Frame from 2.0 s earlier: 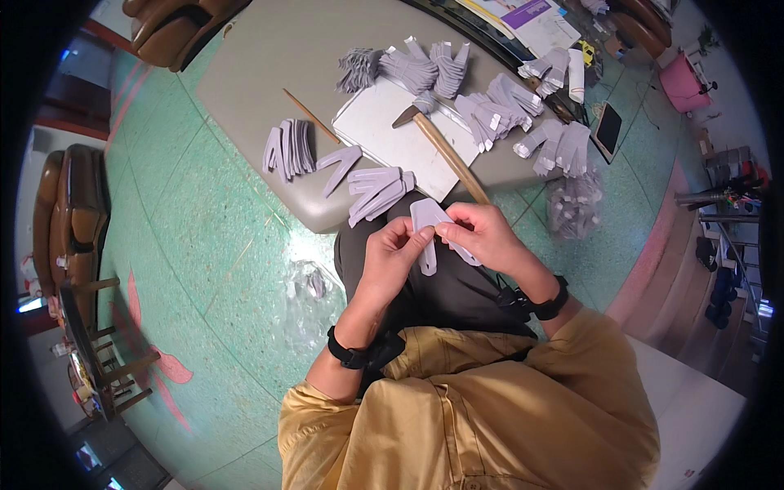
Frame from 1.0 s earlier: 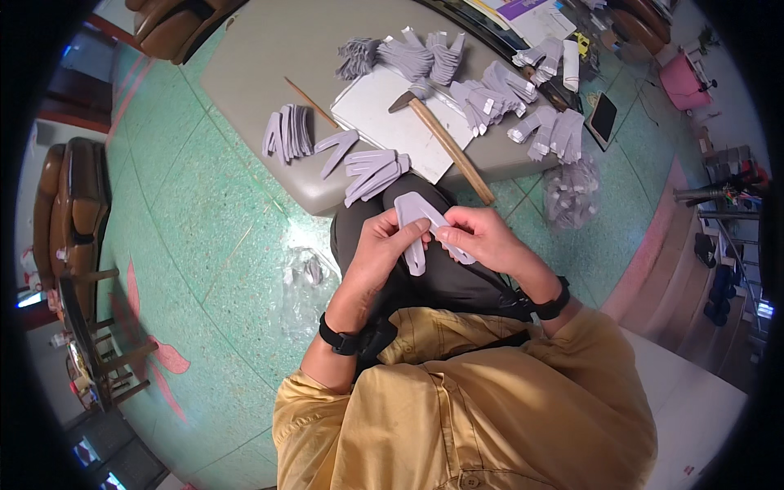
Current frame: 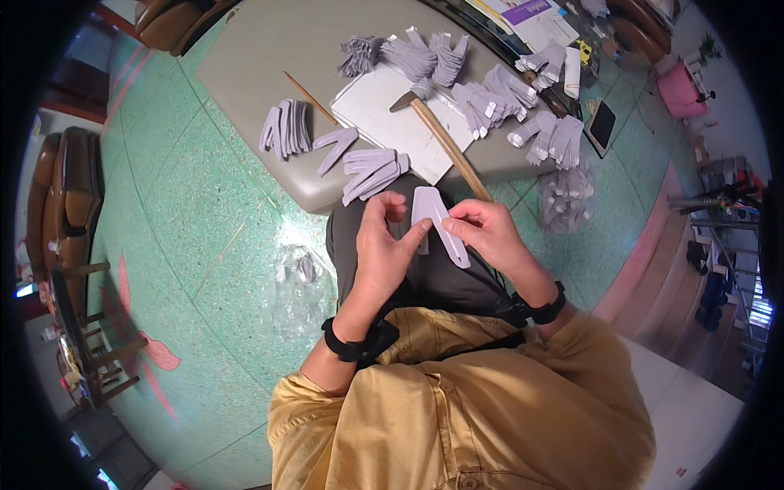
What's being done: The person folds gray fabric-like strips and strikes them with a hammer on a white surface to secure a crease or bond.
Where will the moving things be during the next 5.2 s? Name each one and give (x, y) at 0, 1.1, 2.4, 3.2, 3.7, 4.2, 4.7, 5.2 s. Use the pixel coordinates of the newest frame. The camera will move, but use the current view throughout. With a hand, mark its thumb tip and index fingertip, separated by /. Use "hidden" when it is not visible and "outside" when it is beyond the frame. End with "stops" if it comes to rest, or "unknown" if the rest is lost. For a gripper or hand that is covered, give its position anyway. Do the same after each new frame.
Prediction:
gray V-shaped fabric strip: (432, 213) (432, 221) (417, 237) (417, 237) (419, 235) (436, 232) (430, 237) (414, 230)
left hand: (424, 220)/(415, 215) (437, 240)/(433, 237) (427, 243)/(430, 241) (429, 235)/(432, 239) (411, 221)/(421, 232) (427, 244)/(433, 247) (430, 235)/(430, 239) (420, 229)/(422, 229)
right hand: (445, 227)/(444, 226) (443, 227)/(447, 221) (439, 250)/(438, 258) (439, 246)/(443, 253) (440, 245)/(440, 258) (441, 235)/(447, 241) (438, 241)/(440, 247) (436, 243)/(437, 250)

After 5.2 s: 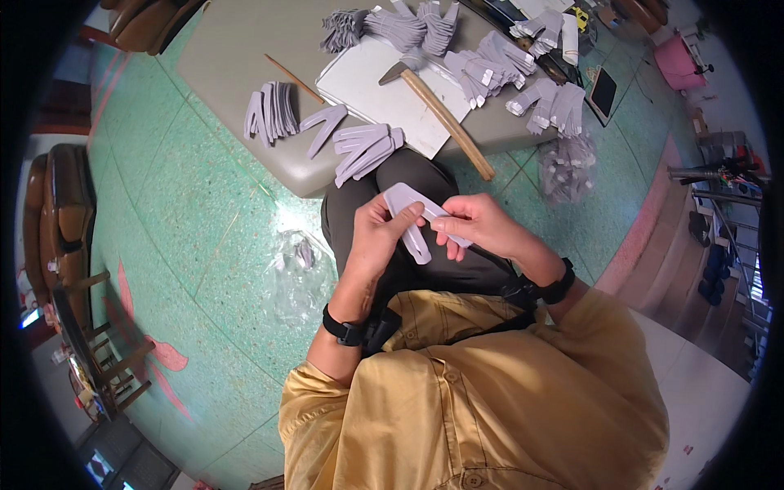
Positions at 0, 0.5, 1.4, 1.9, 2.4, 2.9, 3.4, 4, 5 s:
gray V-shaped fabric strip: (414, 209) (398, 188) (413, 185) (416, 190) (421, 191) (427, 192) (451, 193) (454, 189) (410, 182)
left hand: (421, 208)/(423, 208) (399, 195)/(413, 202) (416, 215)/(414, 218) (427, 223)/(427, 218) (430, 221)/(428, 220) (425, 219)/(427, 222) (435, 223)/(436, 217) (436, 220)/(430, 224) (417, 198)/(422, 202)
right hand: (438, 221)/(440, 229) (465, 188)/(458, 186) (440, 227)/(445, 228) (440, 225)/(445, 218) (437, 220)/(441, 209) (440, 211)/(446, 203) (440, 205)/(442, 205) (444, 195)/(449, 196) (442, 215)/(443, 219)

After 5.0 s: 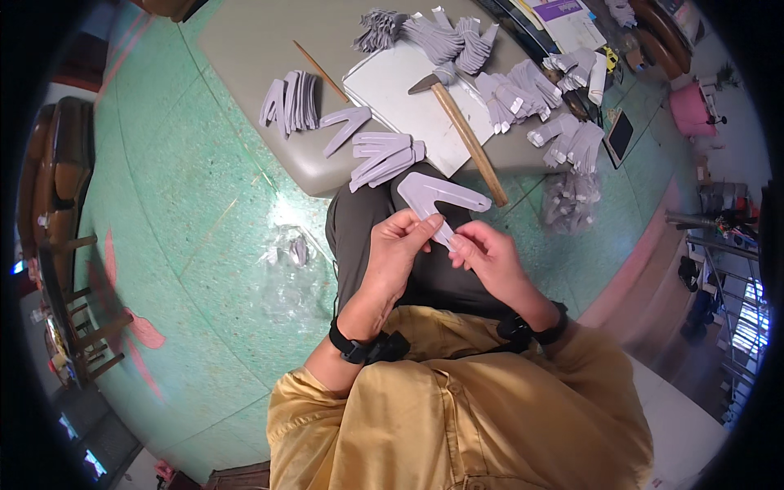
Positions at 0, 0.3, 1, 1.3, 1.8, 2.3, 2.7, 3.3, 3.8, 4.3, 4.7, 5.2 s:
gray V-shaped fabric strip: (430, 200) (424, 198) (419, 200) (415, 207) (411, 220) (410, 220) (415, 219) (416, 207) (428, 191) (453, 207) (461, 211) (425, 211)
left hand: (436, 217)/(440, 222) (430, 214)/(432, 223) (417, 203)/(424, 202) (411, 207)/(419, 209) (423, 221)/(429, 218) (436, 232)/(437, 234) (424, 218)/(428, 221) (390, 187)/(414, 200) (423, 209)/(433, 216) (438, 229)/(446, 239) (440, 235)/(449, 248) (428, 219)/(433, 218)
right hand: (457, 237)/(456, 241) (453, 240)/(451, 249) (443, 242)/(445, 253) (450, 233)/(453, 239) (464, 228)/(452, 239) (465, 230)/(458, 241) (455, 243)/(457, 249) (454, 240)/(455, 250) (464, 226)/(463, 233) (440, 218)/(440, 222) (456, 197)/(454, 196) (453, 234)/(452, 244)

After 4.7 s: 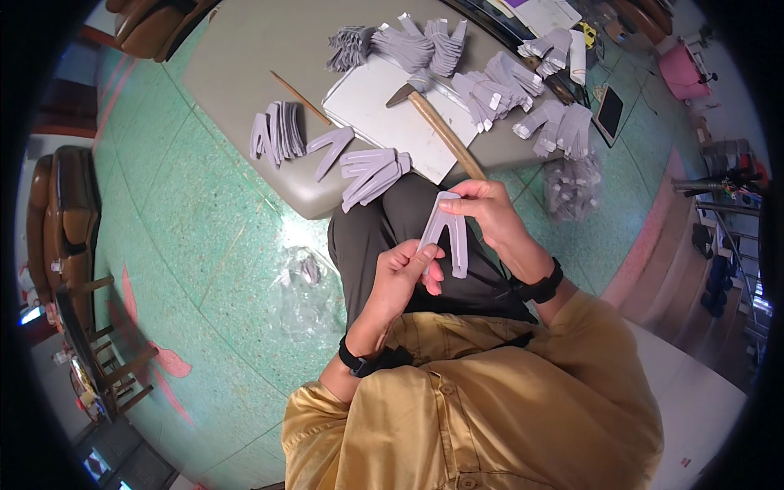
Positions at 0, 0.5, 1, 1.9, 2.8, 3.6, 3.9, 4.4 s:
gray V-shaped fabric strip: (448, 219) (414, 224) (409, 230) (374, 147) (410, 116) (410, 114) (407, 117) (416, 113)
wooden-handled hammer: (443, 134) (443, 134) (443, 134) (440, 124) (443, 128) (443, 124) (433, 121) (419, 122)
left hand: (431, 246)/(441, 257) (417, 232)/(422, 230) (409, 226)/(408, 238) (358, 146)/(370, 144) (402, 136)/(393, 111) (400, 138)/(388, 113) stops
right hand: (442, 206)/(441, 205) (444, 243)/(445, 252) (442, 251)/(450, 264) (461, 161)/(471, 151) (458, 154)/(473, 164) (454, 151)/(468, 162) (445, 146)/(459, 158) (433, 144)/(448, 155)

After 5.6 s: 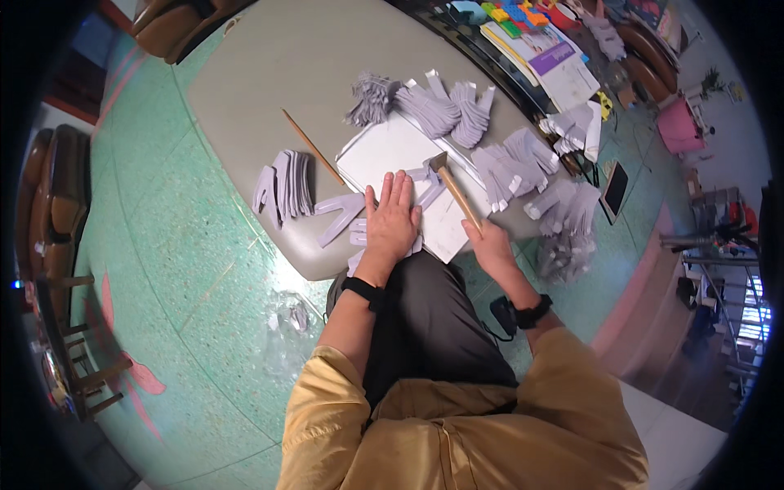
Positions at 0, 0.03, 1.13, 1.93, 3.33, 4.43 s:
wooden-handled hammer: (458, 197) (459, 193) (465, 215) (461, 196) (460, 189) (460, 218)
left hand: (416, 207)/(405, 177) (416, 208)/(405, 178) (411, 218)/(405, 183) (413, 210)/(405, 180) (415, 214)/(408, 180) (287, 219)/(252, 207)
right hand: (465, 222)/(476, 233) (466, 221)/(476, 233) (460, 245)/(472, 253) (466, 224)/(475, 233) (468, 216)/(477, 226) (466, 249)/(473, 254)

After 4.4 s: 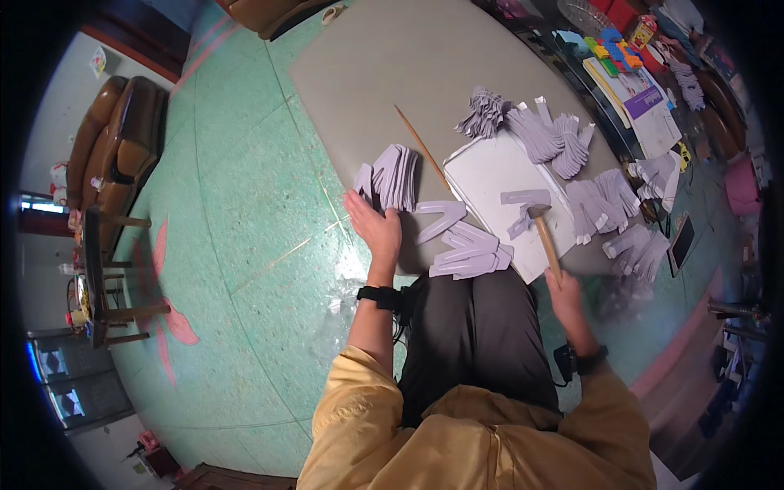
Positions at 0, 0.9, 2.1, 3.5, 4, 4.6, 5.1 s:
wooden-handled hammer: (548, 243) (565, 220) (552, 234) (552, 239) (543, 249) (540, 221) (554, 231)
stack of gray V-shaped strips: (388, 179) (409, 160) stops
left hand: (386, 208)/(354, 189) (510, 223)/(508, 191) (524, 216)/(519, 187) (517, 233)/(510, 196) stops
right hand: (548, 273)/(551, 279) (558, 254)/(560, 266) (554, 256)/(560, 268) (553, 267)/(560, 277) (547, 276)/(553, 285) (547, 248)/(553, 261) (556, 254)/(561, 265)

